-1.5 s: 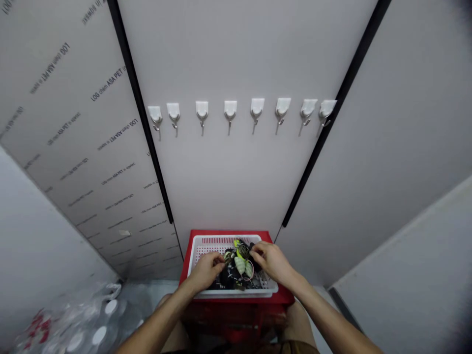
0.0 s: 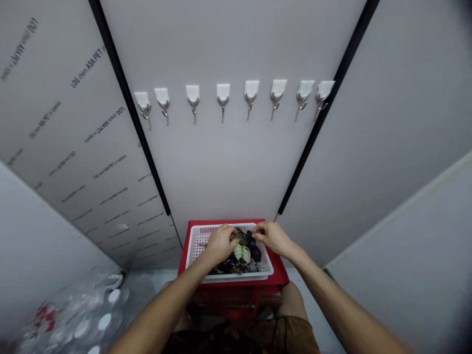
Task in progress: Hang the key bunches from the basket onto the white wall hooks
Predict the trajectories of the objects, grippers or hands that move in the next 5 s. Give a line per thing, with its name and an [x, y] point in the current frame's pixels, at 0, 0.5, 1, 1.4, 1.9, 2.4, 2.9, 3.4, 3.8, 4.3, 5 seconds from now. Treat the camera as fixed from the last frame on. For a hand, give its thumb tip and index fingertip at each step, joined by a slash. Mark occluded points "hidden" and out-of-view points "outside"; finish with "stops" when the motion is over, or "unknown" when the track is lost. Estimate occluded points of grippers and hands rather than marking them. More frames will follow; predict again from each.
key bunch with large black fob: [250, 237] [251, 234] [253, 220] [252, 216] [252, 219] [293, 183] [331, 116] [315, 128] stops
bunch of round black-headed keys: [255, 253] [255, 253] [255, 253] [255, 253] [255, 253] [255, 253] [255, 253] [255, 253] [255, 253] [251, 241] [244, 225]
left hand: [237, 240]/[237, 237] [229, 242]/[232, 233] [216, 235]/[221, 234] [246, 231]/[249, 223] [253, 214]/[254, 219] [288, 172]/[286, 175] [327, 129]/[333, 121] [286, 165]/[290, 159] [230, 231]/[233, 227] [232, 241]/[236, 235] [237, 231]/[240, 224]
right hand: [254, 234]/[254, 237] [255, 241]/[250, 239] [253, 225]/[253, 226] [251, 218]/[252, 217] [268, 211]/[267, 208] [294, 175]/[295, 174] [344, 96]/[342, 95] [335, 113]/[330, 113] [258, 226]/[252, 225] [246, 234]/[245, 235] [252, 213]/[250, 217]

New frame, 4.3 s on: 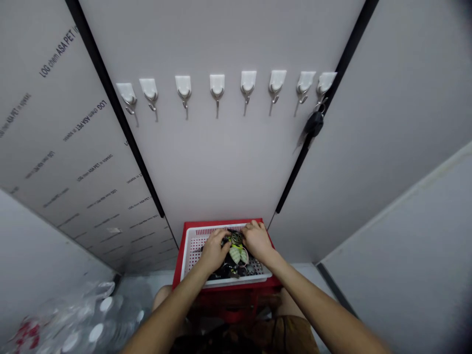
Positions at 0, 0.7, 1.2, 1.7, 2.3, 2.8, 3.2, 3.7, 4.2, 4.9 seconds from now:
bunch of round black-headed keys: [248, 240] [242, 227] [240, 225] [254, 207] [304, 113] [292, 122] stops
key bunch with brass charms and large ring: [235, 239] [235, 239] [235, 239] [235, 239] [235, 239] [235, 239] [235, 239] [233, 237] [223, 231] [220, 222]
left hand: [229, 243]/[233, 237] [235, 234]/[237, 226] [236, 223]/[236, 226] [257, 199]/[258, 204] [296, 124]/[309, 113] [246, 168]/[253, 162] [218, 237]/[223, 232] [220, 247]/[223, 239] [213, 225]/[214, 225] [218, 213]/[220, 214]
right hand: [243, 236]/[243, 236] [250, 214]/[248, 218] [254, 210]/[253, 215] [273, 200]/[268, 197] [326, 88]/[317, 93] [312, 103]/[307, 97] [242, 233]/[236, 229] [234, 241]/[230, 235] [236, 225]/[231, 225] [228, 221]/[223, 223]

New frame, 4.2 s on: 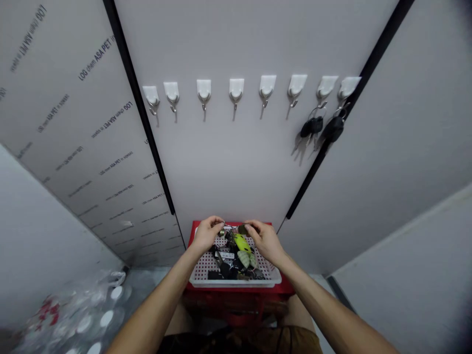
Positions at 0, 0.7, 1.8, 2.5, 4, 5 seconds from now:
key bunch with brass charms and large ring: [233, 232] [231, 223] [288, 123] [281, 139] stops
key bunch with green leaf charms and black strap: [245, 254] [245, 254] [245, 254] [245, 254] [230, 236] [242, 239]
left hand: [223, 225]/[224, 225] [230, 213]/[232, 214] [286, 128]/[292, 110] [231, 225]/[234, 217] [227, 239]/[228, 233] [234, 251]/[232, 238]
right hand: [247, 226]/[241, 226] [239, 222]/[234, 223] [302, 103]/[305, 98] [258, 228]/[251, 226] [241, 260]/[236, 259] [258, 226]/[260, 224]

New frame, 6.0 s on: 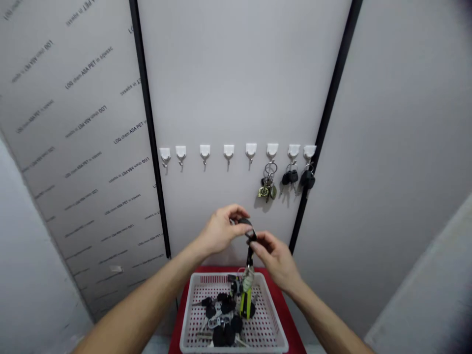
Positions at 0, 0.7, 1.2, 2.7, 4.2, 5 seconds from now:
key bunch with green leaf charms and black strap: [248, 290] [250, 222] [256, 217] [240, 224] stops
bunch of slim black-headed keys: [225, 302] [225, 302] [225, 302] [223, 300] [225, 284] [218, 281]
left hand: [249, 229]/[248, 221] [255, 156]/[257, 159] [254, 153]/[254, 156] [219, 305]/[224, 296] [212, 283]/[212, 274] [207, 268]/[205, 255]
right hand: [252, 244]/[249, 243] [257, 173]/[255, 170] [260, 171]/[259, 169] [231, 305]/[229, 301] [230, 282]/[231, 279] [222, 269]/[220, 275]

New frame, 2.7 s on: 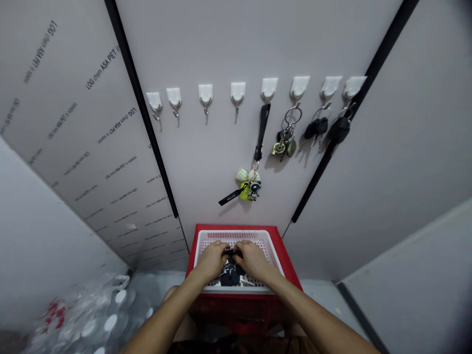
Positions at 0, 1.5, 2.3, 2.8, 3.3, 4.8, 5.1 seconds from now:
bunch of slim black-headed keys: [230, 253] [232, 241] [226, 239] [233, 137] [235, 125] stops
black key bunch with linked silver rings: [247, 264] [247, 264] [247, 264] [247, 264] [247, 264] [235, 253] [223, 236]
left hand: [226, 257]/[231, 250] [219, 240]/[219, 233] [213, 228]/[211, 216] [228, 135]/[226, 135] [228, 123]/[226, 128] [229, 243]/[231, 245] [223, 227]/[224, 230]
right hand: [238, 256]/[235, 253] [237, 239]/[238, 237] [229, 229]/[227, 234] [238, 123]/[235, 125] [243, 106]/[233, 107] [240, 250]/[232, 248] [230, 239]/[222, 233]

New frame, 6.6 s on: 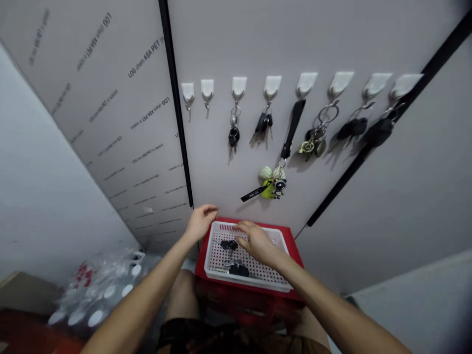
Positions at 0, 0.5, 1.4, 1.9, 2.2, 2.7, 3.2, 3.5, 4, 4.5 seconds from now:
small bunch of black keys: [229, 245] [227, 242] [213, 179] [205, 111] [204, 122] stops
bunch of black and silver keys: [238, 269] [238, 269] [238, 269] [238, 269] [238, 269] [238, 269] [238, 267] [242, 261] [233, 236] [187, 131]
left hand: [216, 212]/[219, 210] [223, 241]/[227, 238] [210, 171]/[210, 177] [204, 101]/[202, 107] [201, 109]/[200, 116] [210, 182]/[213, 181] [230, 266]/[233, 263] [234, 259]/[238, 253] [230, 227]/[234, 228] [186, 123]/[187, 125]
right hand: [238, 237]/[231, 230] [234, 242]/[231, 244] [221, 188]/[214, 173] [209, 128]/[204, 103] [207, 136]/[205, 115] [225, 212]/[218, 199] [247, 269]/[239, 269] [250, 255]/[242, 257] [237, 228]/[235, 228] [197, 153]/[191, 132]

